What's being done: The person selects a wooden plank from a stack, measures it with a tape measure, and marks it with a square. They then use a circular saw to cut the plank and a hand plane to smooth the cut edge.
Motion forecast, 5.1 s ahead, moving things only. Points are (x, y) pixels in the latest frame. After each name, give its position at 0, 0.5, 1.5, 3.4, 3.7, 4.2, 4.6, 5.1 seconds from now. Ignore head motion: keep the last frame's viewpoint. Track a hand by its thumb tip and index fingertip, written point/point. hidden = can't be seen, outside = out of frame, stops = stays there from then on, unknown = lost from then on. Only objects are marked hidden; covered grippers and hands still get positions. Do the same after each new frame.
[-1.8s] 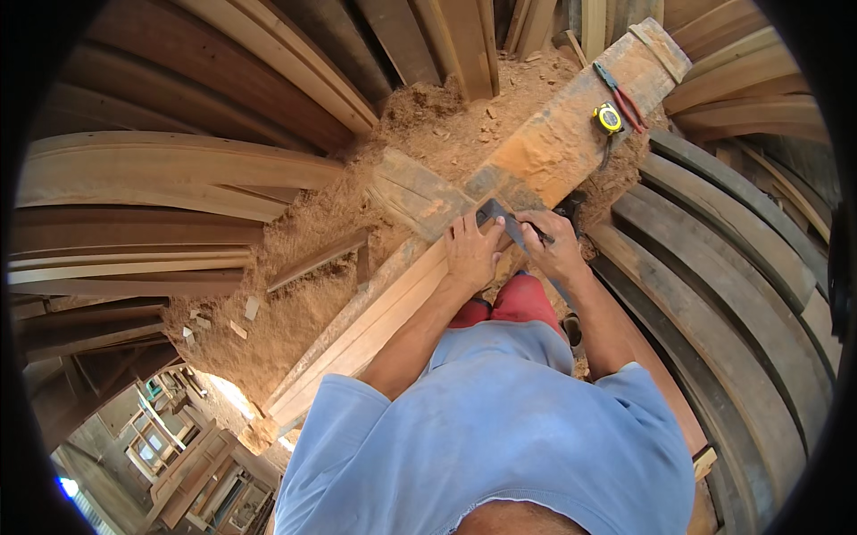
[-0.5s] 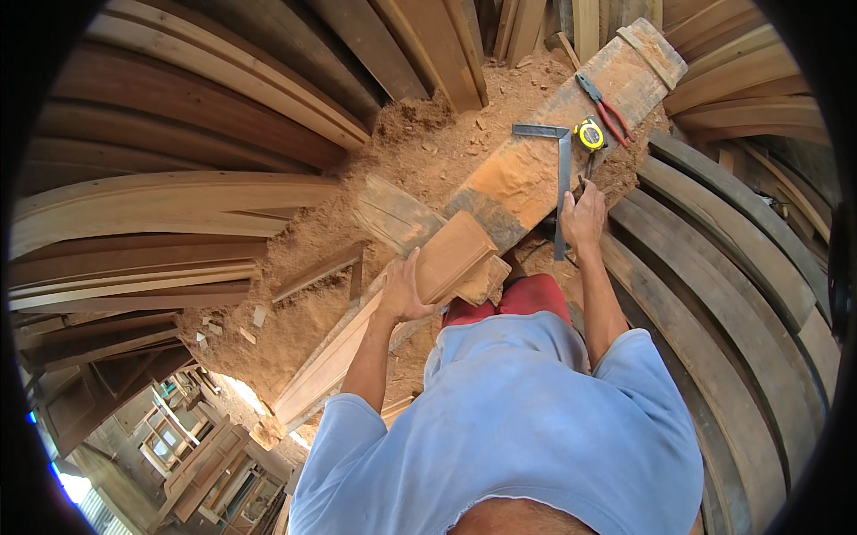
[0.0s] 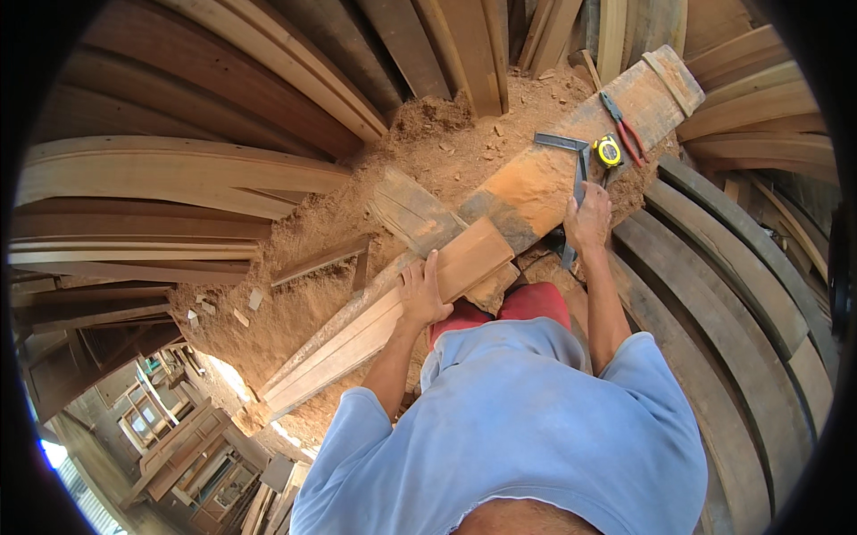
long reddish planed wooden beam: (391, 313) (386, 324) (391, 332) (418, 271) (441, 228) (529, 280) (576, 344) (604, 404)
left hand: (446, 306)/(429, 251) (433, 334)/(432, 328) (321, 386)/(331, 363) (308, 295)/(338, 249) (345, 259)/(394, 224) (425, 241)/(511, 246) (530, 263)/(592, 276) (650, 273)/(637, 293)
right hand: (572, 199)/(584, 182) (446, 243)/(449, 228) (386, 325)/(395, 289) (586, 392)/(598, 387) (548, 396)/(544, 376) (576, 475)/(593, 451) (583, 534)/(618, 507) (646, 532)/(648, 532)

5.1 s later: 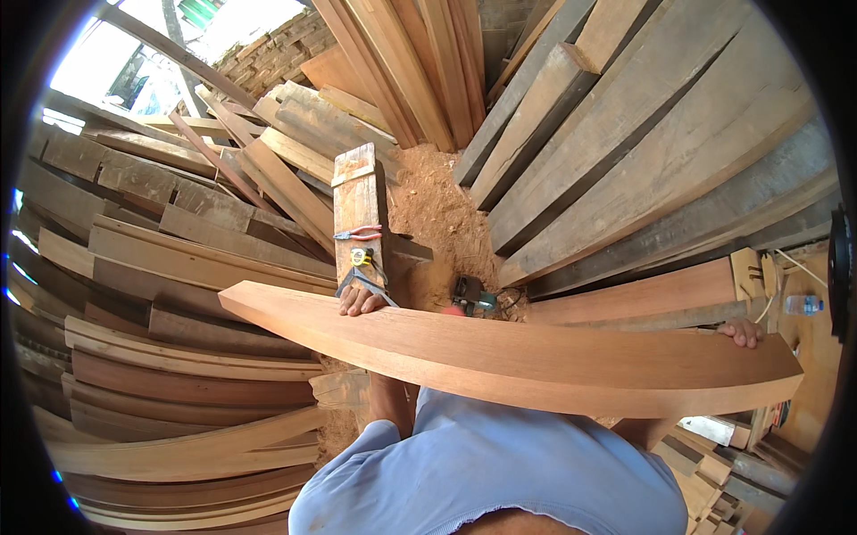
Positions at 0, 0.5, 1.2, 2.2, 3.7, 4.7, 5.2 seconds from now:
long reddish planed wooden beam: (495, 361) (493, 283) (504, 167) (483, 13) (442, 30) stops
left hand: (339, 299)/(341, 313) (360, 200)/(362, 198) (451, 121)/(456, 115) (432, 100)/(455, 104) (422, 172)/(432, 181) (423, 49)/(417, 50) outside
right hand: (762, 337)/(759, 336) (790, 361)/(786, 371) (780, 204)/(765, 158) outside (461, 156)/(470, 162) (507, 190)/(515, 196) (522, 204)/(525, 211)

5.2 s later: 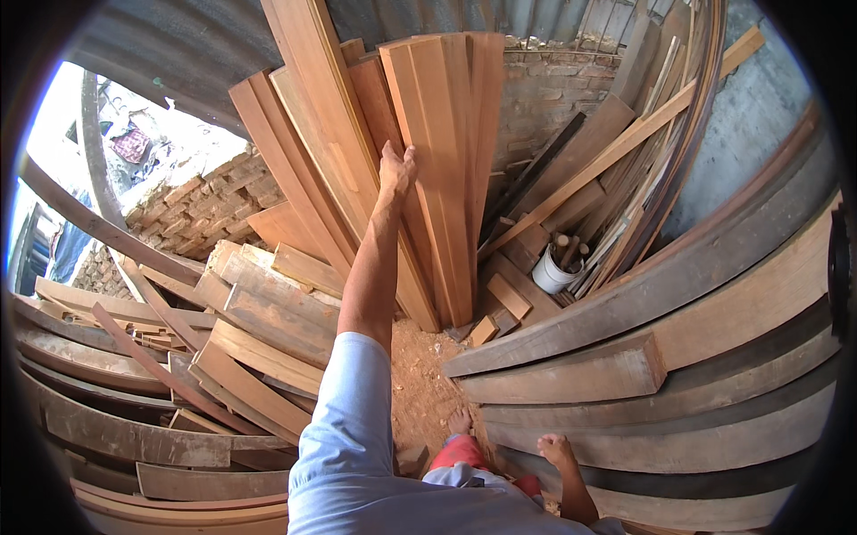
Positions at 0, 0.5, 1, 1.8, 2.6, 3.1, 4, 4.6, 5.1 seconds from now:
wide pale plank with dark patched strip: (181, 515) (181, 515) (181, 515) (181, 515) (181, 515) (181, 515) (190, 519) outside outside
left hand: (412, 149)/(389, 143) (474, 418)/(473, 411) (415, 532)/(392, 534) outside outside outside (172, 506)/(155, 517) outside outside
right hand: (540, 440)/(541, 441) (524, 424)/(520, 423) (512, 446)/(504, 436) (532, 481)/(529, 479) outside outside outside outside outside

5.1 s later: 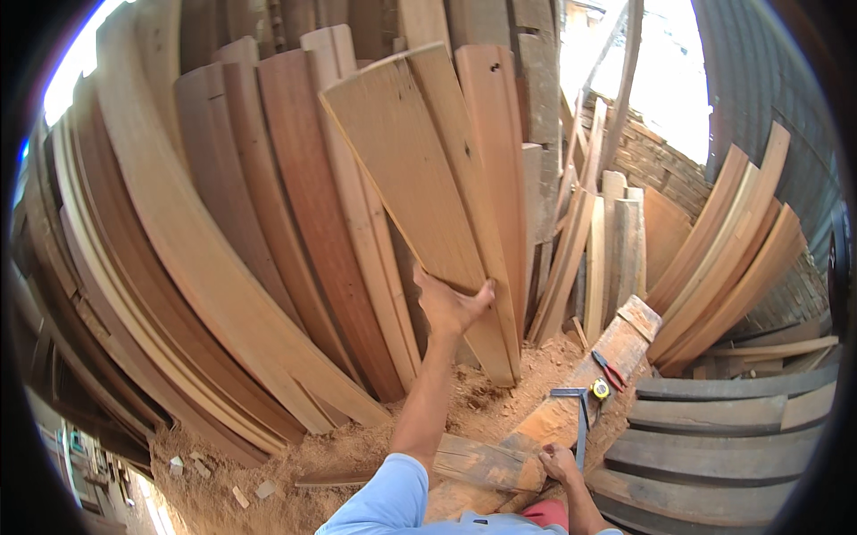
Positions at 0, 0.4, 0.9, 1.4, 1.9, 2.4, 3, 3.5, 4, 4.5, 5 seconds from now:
wide pale plank with dark patched strip: (439, 214) (344, 287) (339, 406) (348, 459) (361, 492) (402, 507) (419, 520) (391, 532) (392, 533) (420, 519) (439, 501)
left hand: (487, 283)/(428, 258) (433, 352)/(365, 328) (406, 411)/(360, 380) (430, 438)/(380, 395) (320, 532)/(320, 487) outside outside outside outside (409, 516)/(392, 501) (415, 500)/(395, 501)
right hand: (541, 454)/(547, 448) (530, 440)/(534, 433) (510, 441)/(510, 430) (504, 406)/(507, 377) (481, 412)/(472, 405) (456, 460)/(444, 448) (426, 497)/(437, 477) (432, 492)/(444, 476) (423, 500)/(432, 482) (418, 509)/(418, 494) (563, 432)/(574, 427)

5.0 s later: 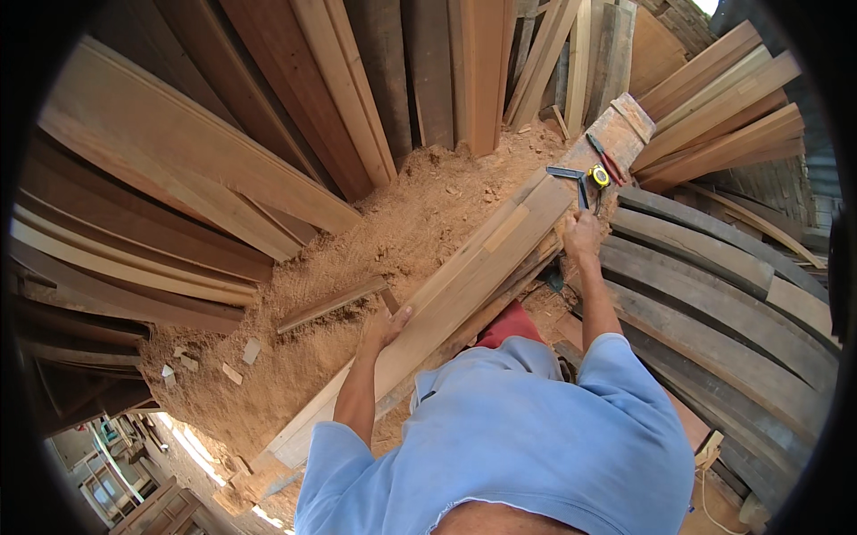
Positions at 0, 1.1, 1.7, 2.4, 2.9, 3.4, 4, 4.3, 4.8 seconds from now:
short weathered support board: (536, 262) (515, 302) (469, 254) (461, 240) stops
wide pale plank with dark patched strip: (435, 308) (429, 319) (428, 323) (415, 346) (380, 367) (366, 387) (386, 401) (388, 408) (368, 390)
left hand: (410, 311)/(388, 317) (397, 331)/(375, 337) (402, 333)/(383, 344) (338, 383)/(329, 401) (383, 390)/(401, 376) (362, 405)/(377, 375) (387, 413)/(385, 408) (391, 415)/(390, 408) (354, 417)/(353, 405)
right hand: (567, 219)/(576, 215) (546, 294)/(545, 294) (544, 287)/(552, 288) (481, 226)/(486, 216) (439, 304)/(448, 286) (435, 329)/(428, 298) (451, 318)/(465, 302) (450, 330)/(457, 307) (409, 339)/(415, 311)

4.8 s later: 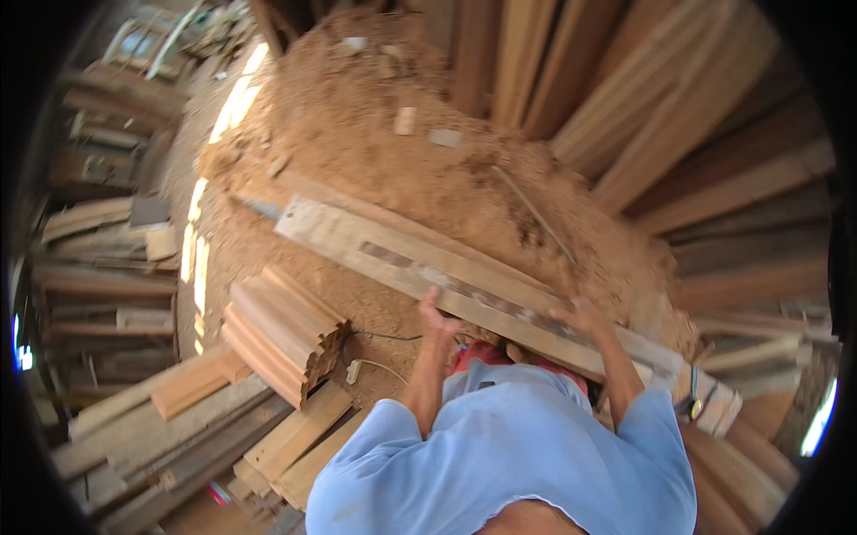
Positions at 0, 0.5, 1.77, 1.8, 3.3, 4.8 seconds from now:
dark marking pencil: hidden hidden (674, 412) (674, 412) hidden (545, 347)
wide pale plank with dark patched strip: (475, 292) (485, 301) (498, 287) (499, 288) (488, 280) (488, 280)
yellow tape measure: (695, 408) (695, 408) (695, 408) (695, 408) (605, 372) (532, 323)
left hand: (433, 287)/(439, 278) (417, 268)/(432, 274) (615, 365)/(622, 320) (616, 365)/(621, 321) (635, 371)/(631, 359) (509, 320)/(515, 318)
right hand: (552, 314)/(567, 305) (535, 307)/(554, 300) (637, 376)/(631, 373) (638, 378)/(633, 375) (678, 381)/(682, 385) (535, 359)/(533, 332)

